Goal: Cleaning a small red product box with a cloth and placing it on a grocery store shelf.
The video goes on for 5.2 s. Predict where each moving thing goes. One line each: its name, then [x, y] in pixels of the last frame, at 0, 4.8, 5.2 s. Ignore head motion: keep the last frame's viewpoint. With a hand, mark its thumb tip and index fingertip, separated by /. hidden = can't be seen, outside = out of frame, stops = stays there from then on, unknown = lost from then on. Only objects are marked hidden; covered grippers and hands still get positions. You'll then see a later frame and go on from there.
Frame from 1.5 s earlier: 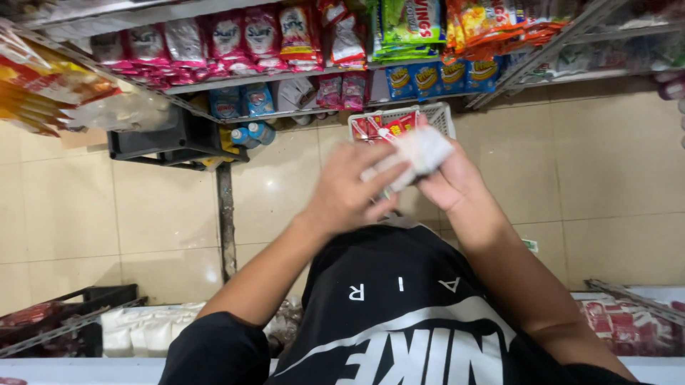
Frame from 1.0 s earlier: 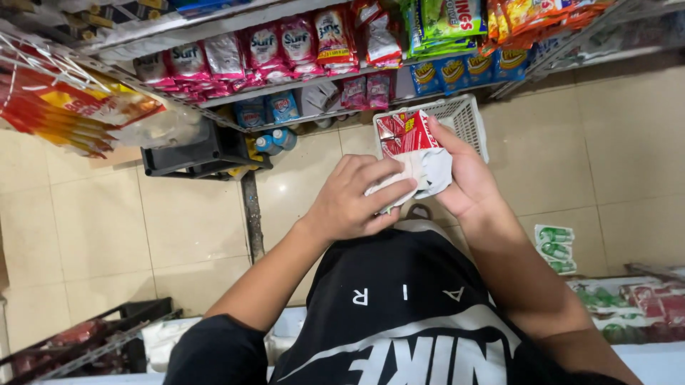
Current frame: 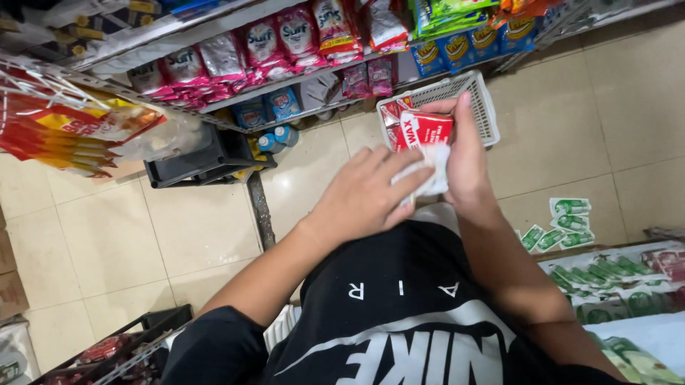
white cloth with green patch: [426, 174] [406, 172] [403, 172]
left hand: [416, 197]/[428, 168] [407, 180]/[398, 165] [405, 176]/[394, 168]

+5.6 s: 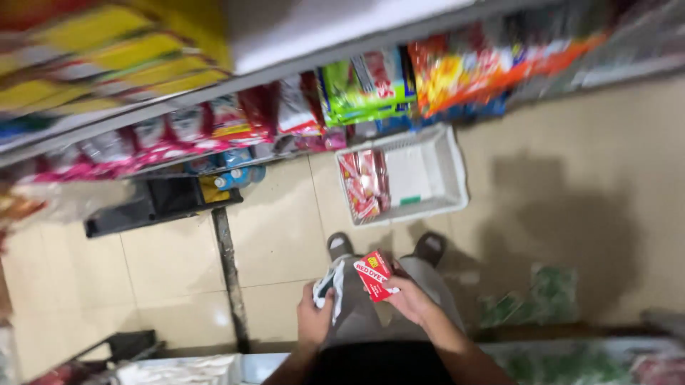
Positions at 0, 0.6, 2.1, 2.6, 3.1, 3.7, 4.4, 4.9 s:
white cloth with green patch: [330, 287] [292, 280] outside [203, 371] [230, 346] [273, 312] outside outside
small red dye wax box: [376, 276] [329, 296] [152, 326] [198, 335] [223, 305] [321, 337] [339, 308] [264, 374]
left hand: [332, 293]/[320, 283] [301, 305]/[288, 282] outside unknown
right hand: [386, 279]/[375, 265] [336, 267]/[314, 267] [180, 343]/[157, 326] [221, 367]/[201, 317] [249, 334]/[228, 290] [355, 290]/[288, 283] [396, 288]/[346, 318] [282, 330]/[243, 322]

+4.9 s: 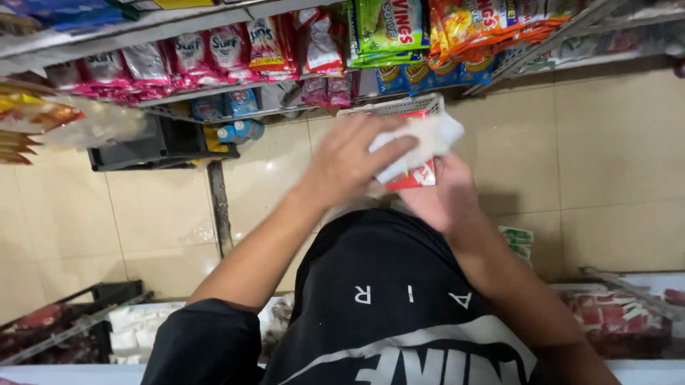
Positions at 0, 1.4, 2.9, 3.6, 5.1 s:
white cloth with green patch: [420, 144] [449, 189] [330, 189] [207, 169] [468, 63]
small red dye wax box: [414, 171] [433, 137] [314, 143] [259, 195] [475, 115]
left hand: [412, 157]/[406, 131] [431, 206]/[439, 178] [327, 209]/[319, 186] [220, 202]/[205, 177] [474, 101]/[464, 68]
right hand: [445, 127]/[408, 125] [462, 114]/[420, 110] [332, 119]/[302, 137] [271, 158]/[245, 155] [483, 87]/[468, 56]

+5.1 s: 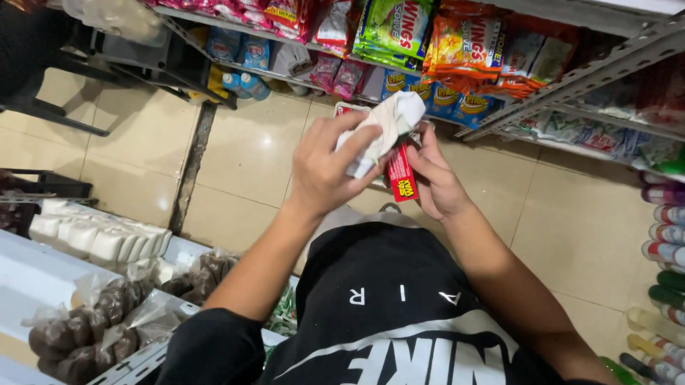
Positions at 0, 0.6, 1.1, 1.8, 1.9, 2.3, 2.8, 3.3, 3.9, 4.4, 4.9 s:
white cloth with green patch: [385, 128] [326, 138] [190, 147] [143, 183] [127, 150] [154, 169] [281, 175] [358, 133] [374, 157] [297, 162] [185, 166]
small red dye wax box: [401, 173] [346, 179] [258, 178] [205, 144] [206, 188] [229, 191] [290, 139] [373, 176] [386, 146] [298, 123] [189, 124]
left hand: [385, 164]/[380, 132] [321, 171]/[323, 138] [187, 181]/[185, 150] [130, 205]/[138, 180] [125, 180]/[124, 152] [149, 194]/[144, 165] [275, 193]/[281, 168] [355, 166]/[357, 135] [359, 190]/[364, 152] [286, 190]/[291, 155] [172, 192]/[183, 164]
right hand: [411, 151]/[409, 117] [355, 149]/[357, 119] [263, 155]/[266, 131] [211, 152]/[213, 136] [210, 162]/[214, 139] [237, 159]/[240, 138] [331, 145]/[302, 130] [416, 143]/[371, 128] [435, 134]/[385, 119] [347, 127]/[304, 113] [216, 131]/[204, 91]

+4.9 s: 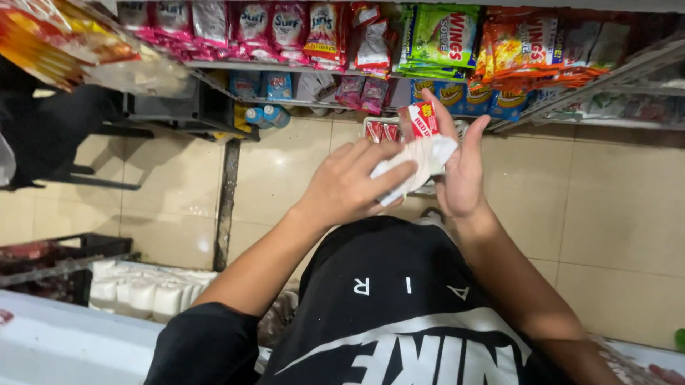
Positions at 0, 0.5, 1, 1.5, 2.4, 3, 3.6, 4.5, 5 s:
white cloth with green patch: [420, 165] [407, 183] [454, 188] [558, 181] [514, 126] [394, 144] [360, 131] [484, 129] [543, 122]
small red dye wax box: [422, 122] [395, 145] [447, 146] [530, 136] [516, 170] [418, 167] [389, 161] [477, 132] [524, 112]
left hand: [407, 192]/[413, 163] [401, 205]/[414, 172] [440, 205]/[451, 175] [540, 197]/[554, 172] [494, 143]/[504, 127] [388, 166]/[391, 134] [358, 158]/[362, 124] [472, 158]/[473, 119] [526, 155]/[536, 118]
right hand: [489, 122]/[424, 88] [459, 153]/[398, 116] [529, 158]/[449, 118] [627, 125]/[528, 101] [498, 201]/[538, 114] [386, 185]/[423, 103] [362, 179]/[412, 109] [504, 111]/[470, 113] [549, 94]/[515, 98]

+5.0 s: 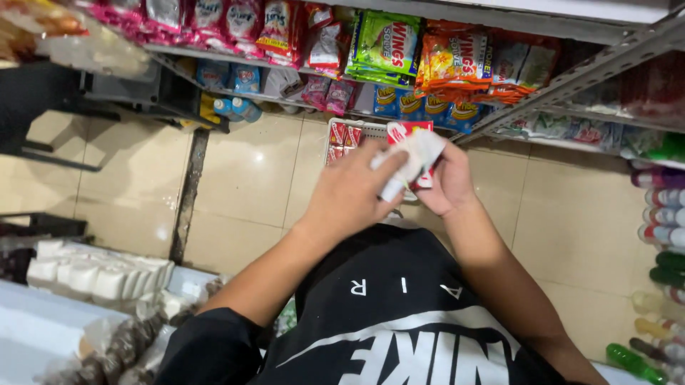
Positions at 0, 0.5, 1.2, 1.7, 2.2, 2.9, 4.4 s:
white cloth with green patch: [411, 160] [389, 145] [285, 174] [258, 197] [320, 183] [425, 164] [242, 139]
small red dye wax box: [413, 144] [372, 127] [269, 140] [283, 149] [334, 136] [416, 120] [268, 182]
left hand: [398, 191]/[404, 157] [386, 177]/[379, 140] [281, 198]/[274, 164] [257, 215]/[242, 181] [297, 200]/[314, 172] [405, 187]/[419, 154] [241, 175]/[240, 138]
right hand: [431, 129]/[407, 130] [410, 124]/[376, 123] [299, 148]/[273, 138] [310, 160]/[292, 146] [342, 145]/[349, 115] [430, 139]/[417, 118] [284, 155]/[288, 128]

